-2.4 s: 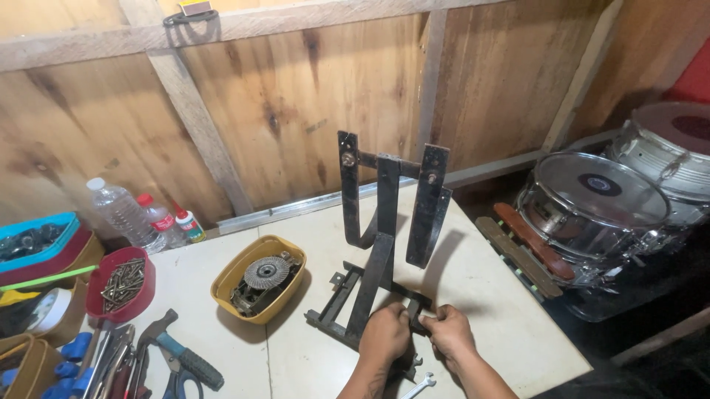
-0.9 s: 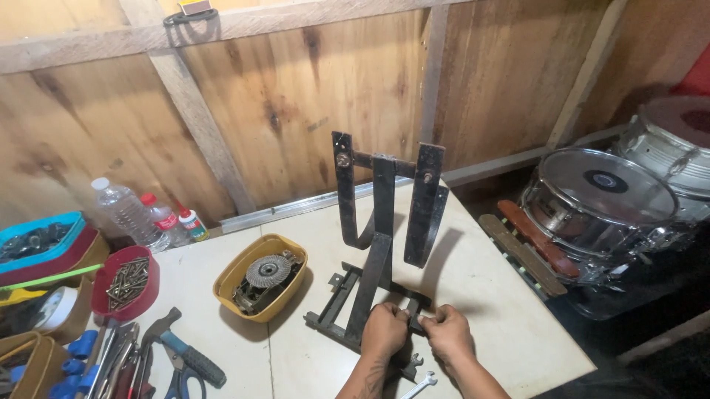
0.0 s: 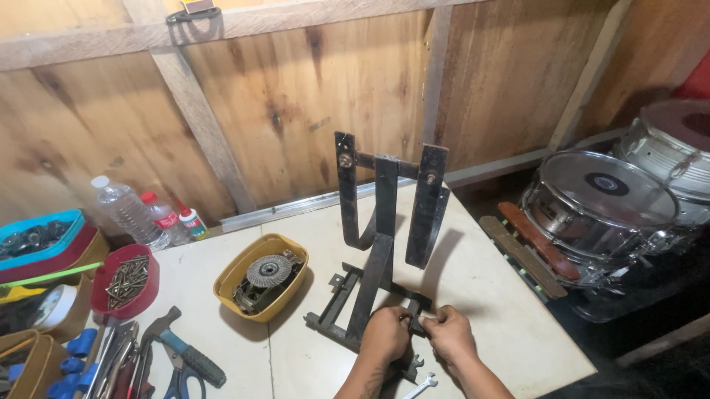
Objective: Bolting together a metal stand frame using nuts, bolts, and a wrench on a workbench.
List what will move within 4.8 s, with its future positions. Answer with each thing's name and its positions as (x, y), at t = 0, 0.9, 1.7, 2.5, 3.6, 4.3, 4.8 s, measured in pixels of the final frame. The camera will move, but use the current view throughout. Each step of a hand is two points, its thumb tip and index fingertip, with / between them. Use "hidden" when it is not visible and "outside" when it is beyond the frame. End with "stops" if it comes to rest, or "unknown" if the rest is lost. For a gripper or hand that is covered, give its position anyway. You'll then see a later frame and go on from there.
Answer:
black metal stand frame: (383, 253) (383, 253) (382, 253) (382, 255) (422, 255) (381, 266) (368, 270)
left hand: (405, 320)/(411, 316) (402, 322)/(409, 322) (404, 322)/(409, 322) (410, 352)/(404, 323) (408, 357)/(404, 357) (363, 351)/(390, 329) (355, 320)/(378, 307)
right hand: (421, 317)/(440, 322) (420, 317)/(439, 321) (420, 317)/(439, 321) (424, 329)/(414, 306) (435, 354)/(426, 339) (393, 336)/(397, 330) (377, 304)/(386, 302)

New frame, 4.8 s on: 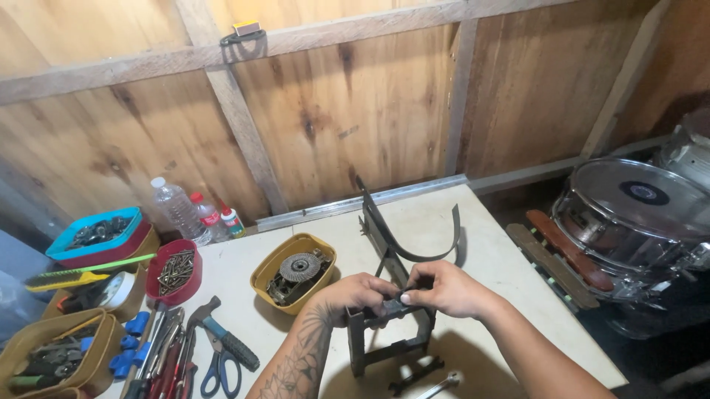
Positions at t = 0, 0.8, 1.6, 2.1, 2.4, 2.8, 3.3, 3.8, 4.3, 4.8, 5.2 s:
black metal stand frame: (395, 266) (396, 265) (394, 263) (394, 263) (392, 258) (391, 258) (391, 256) (393, 258) (401, 278) (397, 275) (402, 278)
silver combination wrench: (437, 389) (437, 389) (437, 389) (437, 389) (437, 389) (437, 389) (437, 389) (437, 389) (437, 389) (437, 389) outside
dark open-end wrench: (416, 377) (416, 377) (416, 377) (416, 377) (416, 377) (416, 377) (416, 377) (416, 377) (416, 377) (436, 368) (424, 371)
left hand: (382, 312)/(405, 302) (382, 312)/(404, 298) (381, 311)/(407, 286) (392, 304)/(406, 284) (399, 309)/(417, 281) (402, 308)/(420, 278) (402, 307)/(420, 279) (398, 295)/(407, 272) outside/(408, 392) (431, 381)/(429, 382) outside/(391, 392)
right hand: (403, 298)/(412, 296) (409, 313)/(408, 300) (407, 316)/(405, 299) (406, 317)/(405, 299) (411, 320)/(407, 298) (410, 316)/(405, 295) (409, 315)/(406, 296) (407, 316)/(408, 297) (405, 311)/(407, 301) (407, 303)/(415, 280) (454, 348)/(451, 341)

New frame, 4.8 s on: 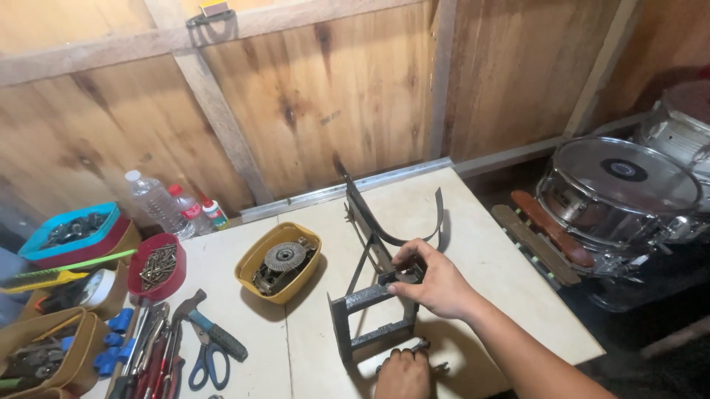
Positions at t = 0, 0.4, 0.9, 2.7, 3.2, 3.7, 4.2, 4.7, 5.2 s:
silver combination wrench: (435, 369) (399, 386) hidden hidden hidden hidden (283, 315) (319, 226) (344, 221)
dark open-end wrench: (415, 348) (403, 357) (404, 367) (417, 314) (417, 292) (409, 290) (405, 288) stops
left hand: (418, 361)/(416, 362) (390, 382)/(379, 373) (397, 382)/(388, 370) unknown
right hand: (390, 287)/(398, 264) (439, 328)/(436, 321) (419, 370)/(413, 351) (415, 332)/(405, 320) (420, 305)/(409, 288) (415, 302)/(404, 288) (411, 299)/(402, 284) (421, 300)/(403, 282) (422, 303)/(403, 288)

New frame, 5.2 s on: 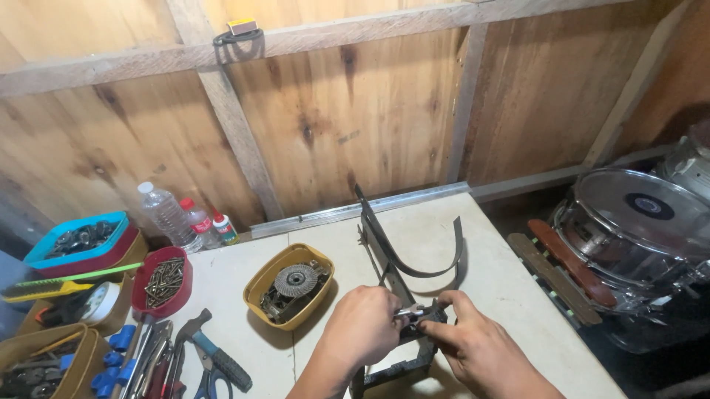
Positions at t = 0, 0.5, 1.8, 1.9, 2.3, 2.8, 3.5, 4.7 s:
silver combination wrench: (404, 313) (407, 308) (365, 282) (360, 284) (385, 301) (389, 301) (376, 296) (376, 292)
left hand: (396, 318)/(393, 331) (400, 319)/(393, 330) (363, 293)/(368, 296) (372, 304)/(377, 304) (406, 330)/(414, 326) (406, 333)/(414, 327) (347, 310)/(369, 311) (364, 273)/(369, 270)
right hand: (442, 346)/(421, 327) (435, 359)/(417, 329) (428, 352)/(413, 323) (427, 352)/(413, 323) (425, 348)/(413, 324) stops

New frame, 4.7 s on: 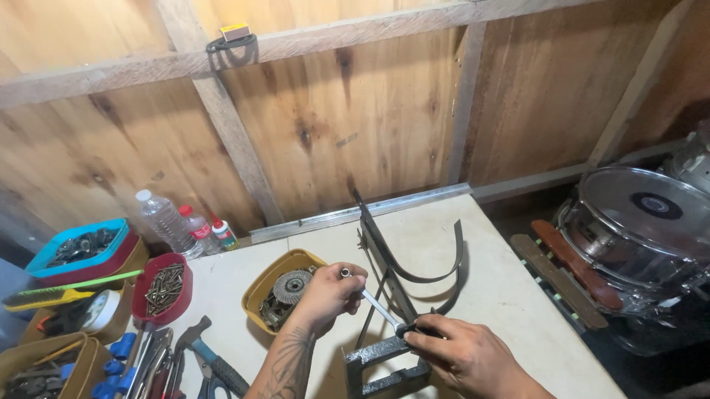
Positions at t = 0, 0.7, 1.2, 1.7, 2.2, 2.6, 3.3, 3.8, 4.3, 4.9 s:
black metal stand frame: (399, 295) (398, 295) (399, 298) (396, 301) (414, 306) (417, 315) (400, 304) (391, 308) (391, 307) (404, 313)
silver combination wrench: (373, 300) (381, 297) (354, 330) (333, 314) (401, 348) (418, 364) (423, 330) (441, 329) (456, 315) (434, 370)
left hand: (361, 281)/(366, 278) (377, 278)/(382, 286) (349, 327)/(346, 328) (317, 308)/(328, 314) (377, 337)/(391, 345) (391, 337)/(415, 352) (413, 310)/(419, 319) (434, 310)/(435, 321) (459, 297)/(458, 314) (456, 364)/(458, 363)
right hand: (420, 355)/(407, 333) (421, 354)/(407, 335) (419, 354)/(406, 334) (416, 352)/(405, 335) (482, 345)/(460, 341) (508, 364)/(485, 346) (497, 367)/(477, 346) (494, 370)/(478, 356) (499, 373)/(480, 355) (500, 366)/(480, 353)

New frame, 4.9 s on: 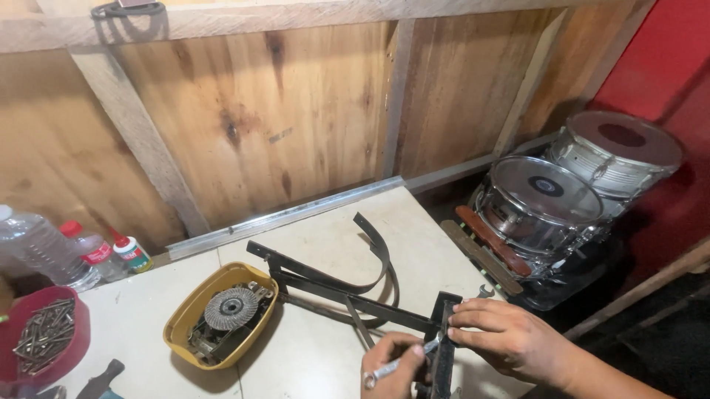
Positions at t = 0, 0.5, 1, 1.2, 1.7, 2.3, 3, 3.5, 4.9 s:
silver combination wrench: (402, 360) (364, 385) (411, 331) stops
left hand: (423, 349)/(424, 348) (384, 360)/(400, 368) (447, 337)/(453, 335) (448, 339)/(449, 338) (445, 341)/(450, 335) (450, 340)/(449, 340) (454, 341)/(453, 340) (453, 340)/(449, 341) (453, 341)/(445, 342)
right hand: (470, 342)/(449, 333) (470, 342)/(452, 334) (466, 350)/(450, 336) (465, 351)/(450, 337) stops

